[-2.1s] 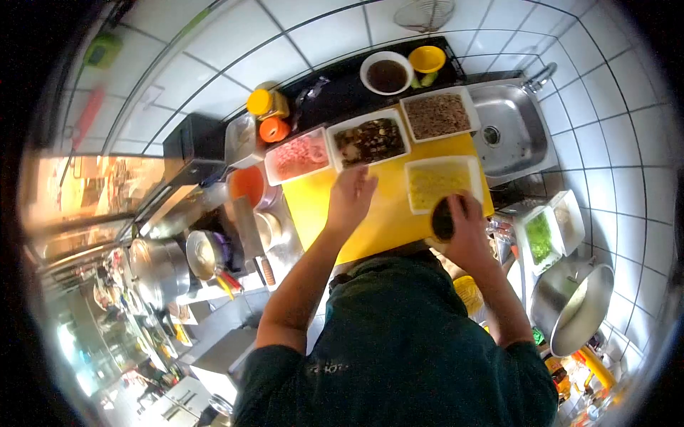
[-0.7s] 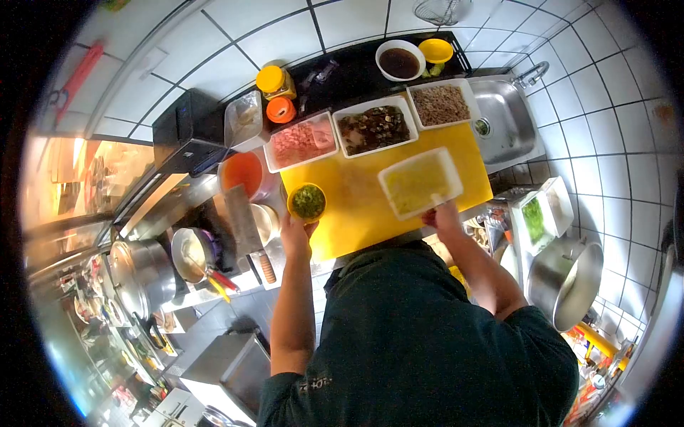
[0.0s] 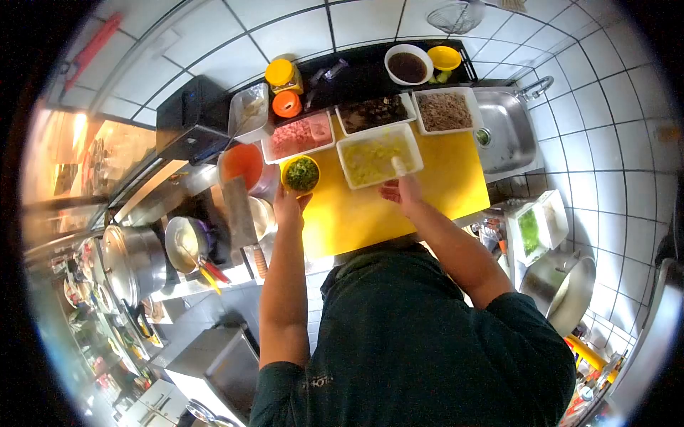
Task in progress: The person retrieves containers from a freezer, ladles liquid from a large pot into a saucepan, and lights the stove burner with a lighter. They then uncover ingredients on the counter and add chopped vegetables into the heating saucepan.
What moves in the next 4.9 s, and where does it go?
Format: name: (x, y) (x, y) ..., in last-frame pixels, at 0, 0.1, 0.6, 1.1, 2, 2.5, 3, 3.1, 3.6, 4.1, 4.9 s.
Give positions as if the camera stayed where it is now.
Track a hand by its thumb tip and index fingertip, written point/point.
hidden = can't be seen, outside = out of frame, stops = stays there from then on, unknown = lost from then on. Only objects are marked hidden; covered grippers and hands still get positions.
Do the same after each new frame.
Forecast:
small yellow bowl of chopped greens: (301, 175) (301, 175) (307, 207) (307, 214) (302, 248) (382, 163) (373, 150) stops
white tray of chopped yellow vegetables: (379, 156) (379, 157) (379, 157) (379, 157) (312, 179) stops
white tray of brown minced meat: (445, 110) (445, 110) (440, 109) (436, 101) stops
cleaver with wooden handle: (240, 216) (240, 216) (240, 216) (240, 216) (240, 216) (240, 216) (240, 216) (240, 216) (240, 216) (244, 224) (432, 328)
metal ladle with yellow handle: (201, 270) (201, 270) (201, 270) (201, 270) (201, 270) (201, 270) (201, 270) (201, 270) (182, 269) (165, 287) (185, 278)
left hand: (298, 189)/(291, 178) (299, 188)/(293, 177) (301, 218)/(295, 212) (304, 231)/(295, 220) (299, 264)/(287, 247) (381, 179)/(366, 169) (297, 258)/(285, 241) (238, 289)/(221, 277) (205, 289)/(201, 283) (188, 307)/(182, 303) (211, 292)/(206, 289)
right hand: (397, 165)/(391, 174) (422, 166)/(416, 173) (477, 119)/(472, 115) (449, 115)/(444, 115) (344, 178)/(350, 171) (439, 213)/(452, 190) (441, 260)/(448, 240) (438, 268)/(442, 251) (262, 254)/(264, 251) (256, 260)/(261, 260) (406, 347)/(410, 339)

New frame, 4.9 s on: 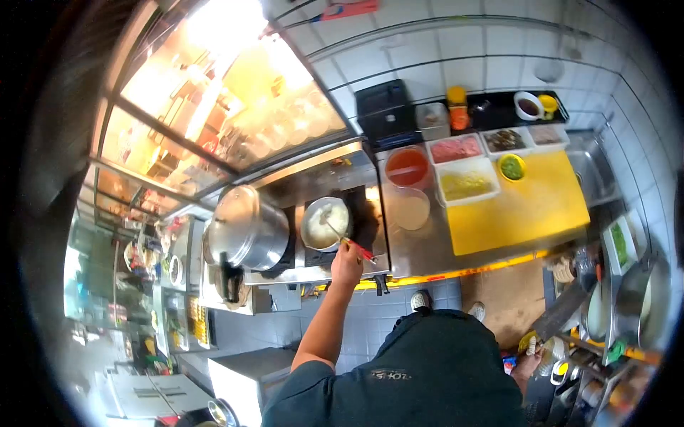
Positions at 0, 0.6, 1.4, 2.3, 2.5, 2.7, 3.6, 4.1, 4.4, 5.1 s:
cleaver with wooden handle: (559, 313) (592, 361) (599, 328) (522, 278) (518, 274) (513, 264) (500, 257) (500, 257) (500, 257) hidden
metal ladle with yellow handle: (337, 233) (355, 236) stops
left hand: (360, 254)/(356, 250) (444, 270)/(443, 247) (465, 307)/(455, 285) (509, 310)/(512, 295) (500, 301)/(502, 289) (498, 290)/(500, 280) (500, 266)/(494, 257) (428, 330)/(430, 317) (430, 330)/(433, 316) (432, 326)/(437, 315)
right hand: (535, 338)/(536, 334) (575, 362)/(570, 367) (587, 314)/(584, 318) (513, 295)/(511, 297) (508, 282)/(504, 283) (501, 274)/(500, 277) (502, 273)/(506, 270) (492, 246)/(498, 243) (496, 247)/(501, 245) (505, 252)/(509, 251)

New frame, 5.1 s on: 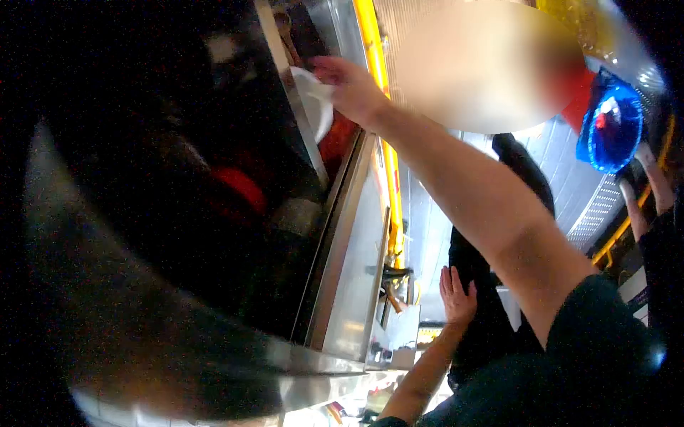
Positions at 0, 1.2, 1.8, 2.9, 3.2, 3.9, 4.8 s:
white plastic bowl: (313, 104) hidden hidden hidden hidden outside outside
round red plastic lid: (338, 139) hidden hidden (647, 174) hidden hidden hidden
left hand: (471, 281)/(452, 266) (468, 289)/(448, 274) (475, 308)/(453, 296) (456, 415)/(461, 394) unknown
right hand: (312, 88)/(311, 65) (492, 144)/(505, 99) (267, 227)/(246, 206) unknown

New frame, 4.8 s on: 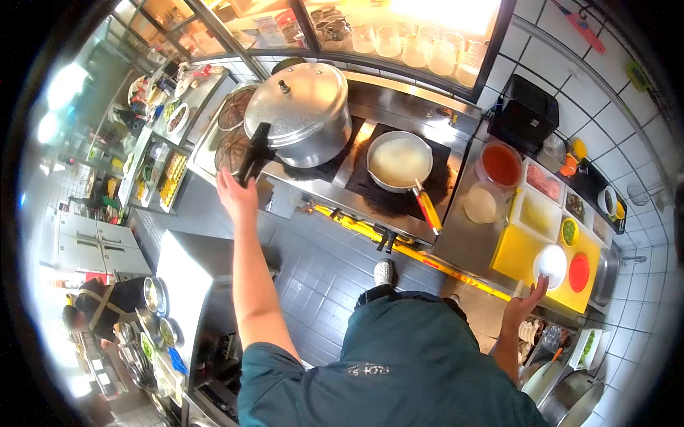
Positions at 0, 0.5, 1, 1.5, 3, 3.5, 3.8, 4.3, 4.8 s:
left hand: (252, 179)/(231, 169) (257, 178)/(245, 174) (256, 180)/(244, 176) (257, 181)/(243, 175) (255, 178)/(242, 171) (253, 182)/(243, 177) (253, 183)/(246, 182) stops
right hand: (525, 282)/(542, 275) (518, 289)/(534, 281) (511, 295)/(528, 288) (508, 316)/(528, 297) (502, 328)/(522, 311) (476, 362)/(493, 358) (403, 408)/(400, 411) (395, 404)/(382, 409) (385, 412)/(375, 416)

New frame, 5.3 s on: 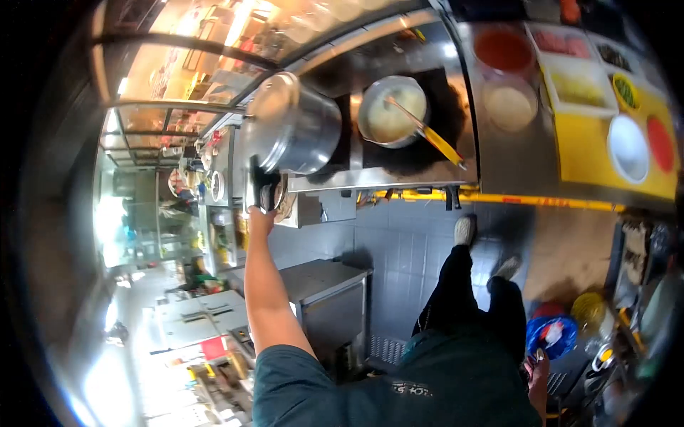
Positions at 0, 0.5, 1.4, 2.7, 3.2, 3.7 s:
left hand: (274, 212)/(256, 211) (235, 123)/(232, 119) (243, 116)/(240, 112) (237, 116)/(236, 114) stops
right hand: (542, 350)/(541, 348) (551, 322)/(553, 316) (534, 329)/(536, 325) stops

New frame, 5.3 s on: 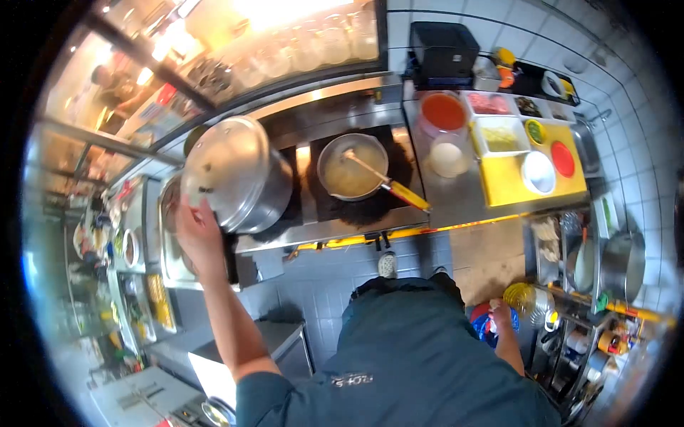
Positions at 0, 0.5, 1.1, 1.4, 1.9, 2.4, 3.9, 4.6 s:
metal ladle with yellow handle: (383, 178) (381, 175) (383, 198) (388, 194) (357, 186) (382, 201) (364, 190) (523, 148)
left hand: (215, 200)/(203, 195) (415, 210)/(416, 197) (412, 231)/(412, 221) (420, 221)/(416, 214) (383, 218)/(381, 210) (401, 236)/(401, 224) (386, 228)/(391, 213) (543, 179)/(542, 167)
right hand: (490, 307)/(489, 300) (484, 302)/(483, 300) (515, 277)/(514, 271) (519, 259)/(517, 255) (510, 277)/(509, 269) (507, 276)/(506, 270) (559, 225)/(561, 211) (547, 142)/(546, 138)

